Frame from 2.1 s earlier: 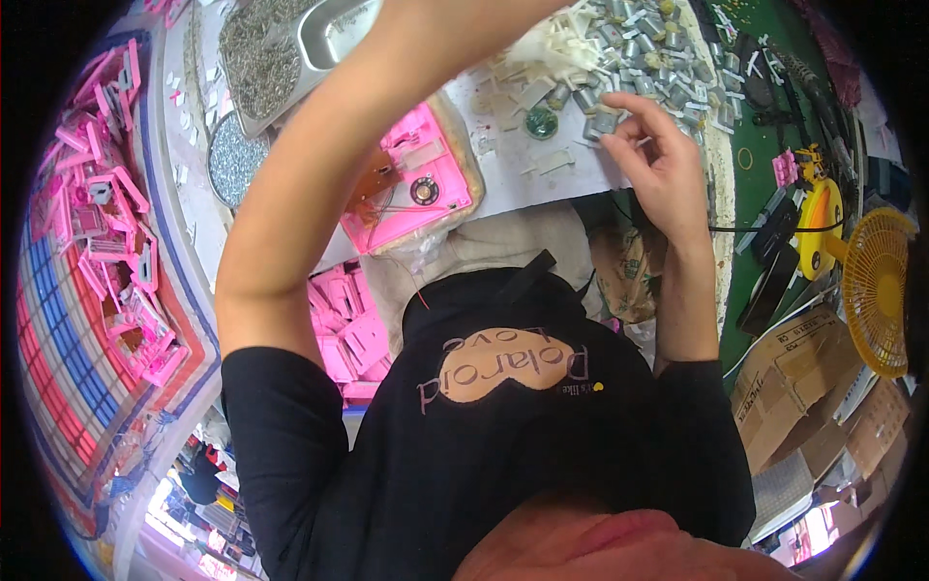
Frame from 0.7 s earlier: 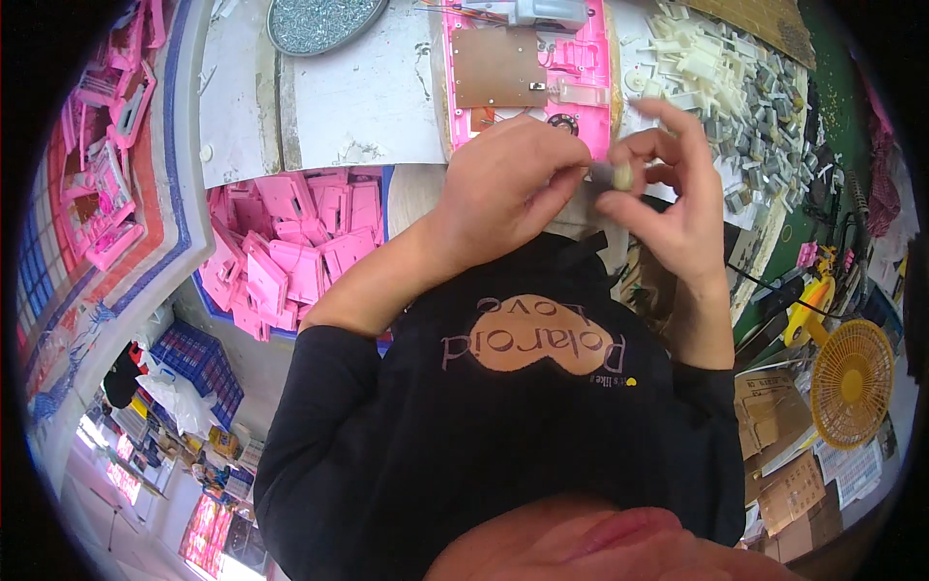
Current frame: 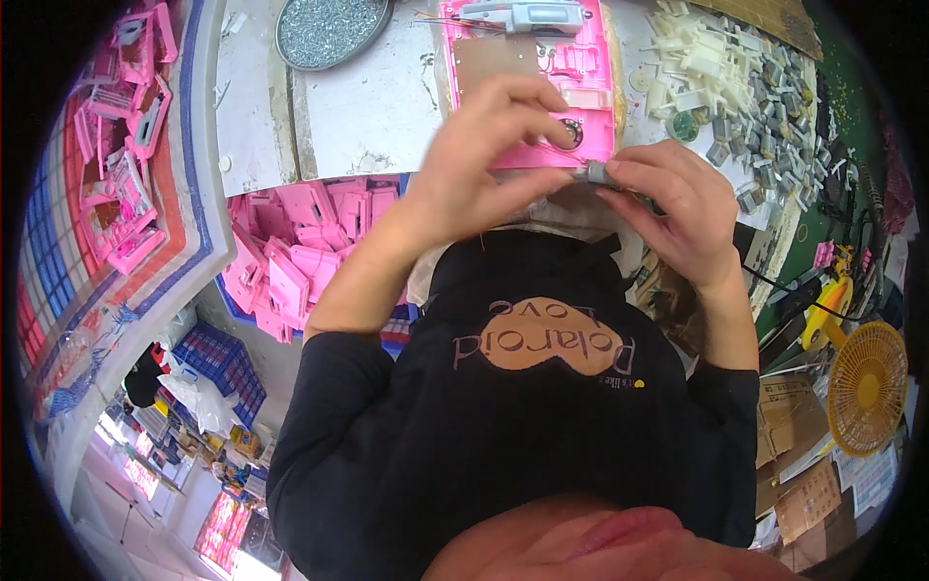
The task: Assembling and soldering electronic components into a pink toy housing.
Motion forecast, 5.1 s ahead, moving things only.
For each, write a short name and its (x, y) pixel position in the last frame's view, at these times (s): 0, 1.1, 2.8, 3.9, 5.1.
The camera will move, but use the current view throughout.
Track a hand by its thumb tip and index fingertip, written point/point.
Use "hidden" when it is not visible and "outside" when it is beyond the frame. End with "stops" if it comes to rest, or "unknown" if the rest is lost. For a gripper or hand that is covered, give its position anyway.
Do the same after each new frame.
small grey motor with white plastic end: (597, 173) (659, 185) (729, 168) (699, 134) (697, 128)
left hand: (557, 166)/(560, 142) (352, 179)/(340, 171) unknown
right hand: (608, 191)/(615, 164) (654, 195)/(658, 160) (713, 174)/(725, 145) (699, 156)/(694, 114) (699, 154)/(688, 109)

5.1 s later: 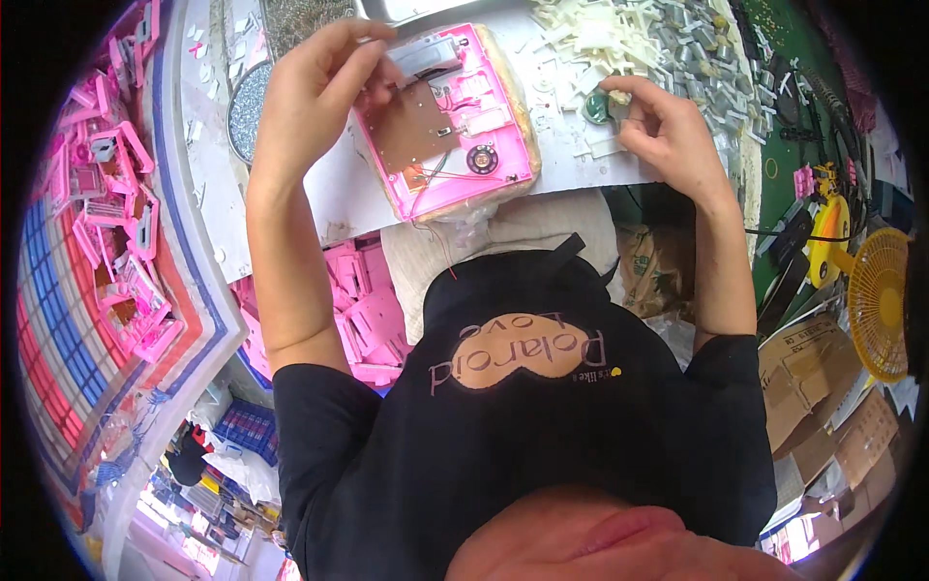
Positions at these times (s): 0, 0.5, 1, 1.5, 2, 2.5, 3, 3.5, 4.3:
small grey motor with white plastic end: (618, 105) (615, 108) (616, 129) (555, 166) (539, 174) (531, 196) (523, 188) (524, 52) (481, 79)
bunch of thin colored wires: hidden (359, 93) (359, 93) (359, 93) (359, 93) (359, 93) (359, 93) (394, 111) (399, 114)
left hand: (376, 45)/(395, 39) (387, 185)/(414, 170) (458, 218)/(472, 210) (522, 189)/(518, 148) (517, 196)/(501, 154) (499, 202)/(497, 184) (489, 195)/(480, 186) (409, 128)/(397, 125) (414, 143)/(405, 141)
right hand: (629, 130)/(604, 89) (631, 129)/(601, 92) (618, 149)/(591, 101) (572, 181)/(525, 133) (552, 194)/(518, 151) (539, 203)/(515, 179) (535, 198)/(511, 178) (534, 63)/(519, 34) (502, 80)/(481, 60)

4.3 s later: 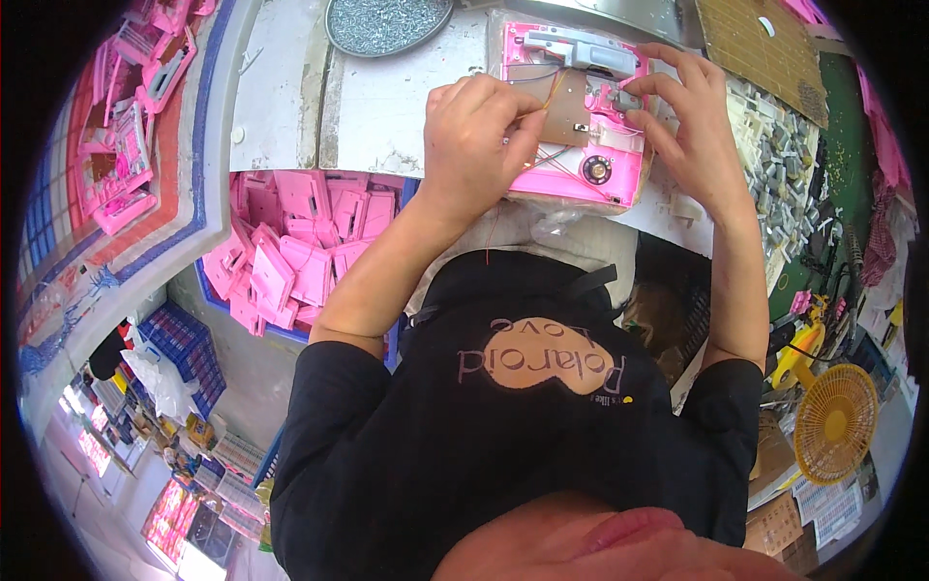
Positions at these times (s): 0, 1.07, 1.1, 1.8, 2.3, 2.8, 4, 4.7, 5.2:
black soldering iron: hidden hidden hidden hidden hidden hidden hidden (824, 233) (851, 298)
bunch of thin colored wires: (550, 87) (553, 78) (553, 79) (556, 86) (550, 86) (541, 91) (595, 76) hidden hidden
left hand: (535, 119)/(529, 113) (541, 115)/(541, 108) (541, 117)/(540, 110) (548, 134)/(541, 130) (529, 121)/(520, 114) (526, 103)/(527, 106) (577, 107)/(585, 96) (604, 88)/(608, 75) (609, 98)/(613, 88)
right hand: (639, 111)/(634, 86) (644, 111)/(637, 87) (642, 111)/(636, 87) (593, 106)/(570, 84) (590, 93)/(568, 63) (571, 85)/(564, 69) (610, 65)/(614, 48) (826, 261)/(829, 246) (856, 315)/(855, 306)

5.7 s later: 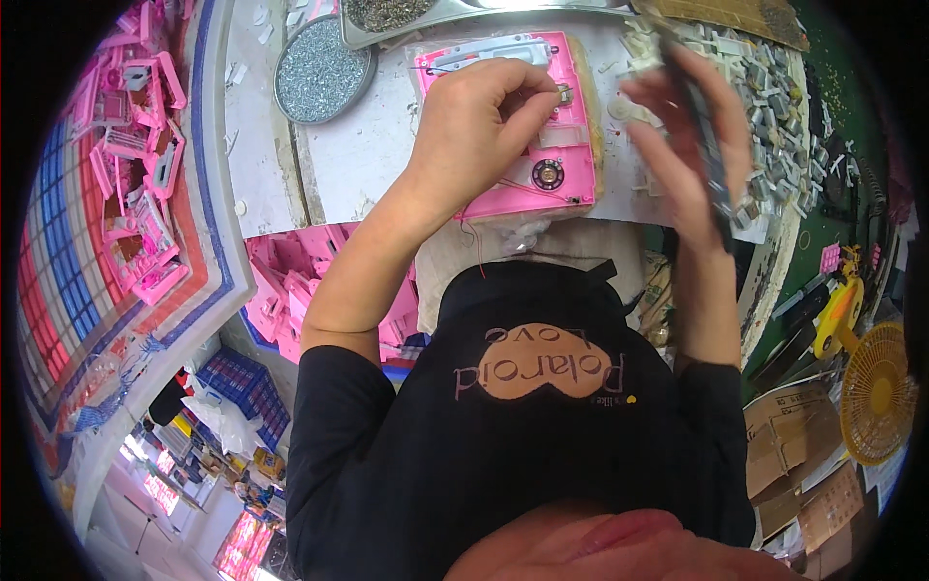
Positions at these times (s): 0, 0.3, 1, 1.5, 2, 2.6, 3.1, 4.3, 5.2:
black soldering iron: (697, 123) (644, 89) (691, 188) (676, 183) (668, 188) (690, 193) (688, 190) (669, 174) (679, 181)
right hand: (644, 126)/(682, 57) (576, 94)/(599, 19) (677, 182)/(686, 150) (654, 176)/(661, 145) (646, 181)/(651, 149) (670, 191)/(680, 158) (665, 186)/(676, 154) (641, 165)/(649, 135) (652, 169)/(660, 138)

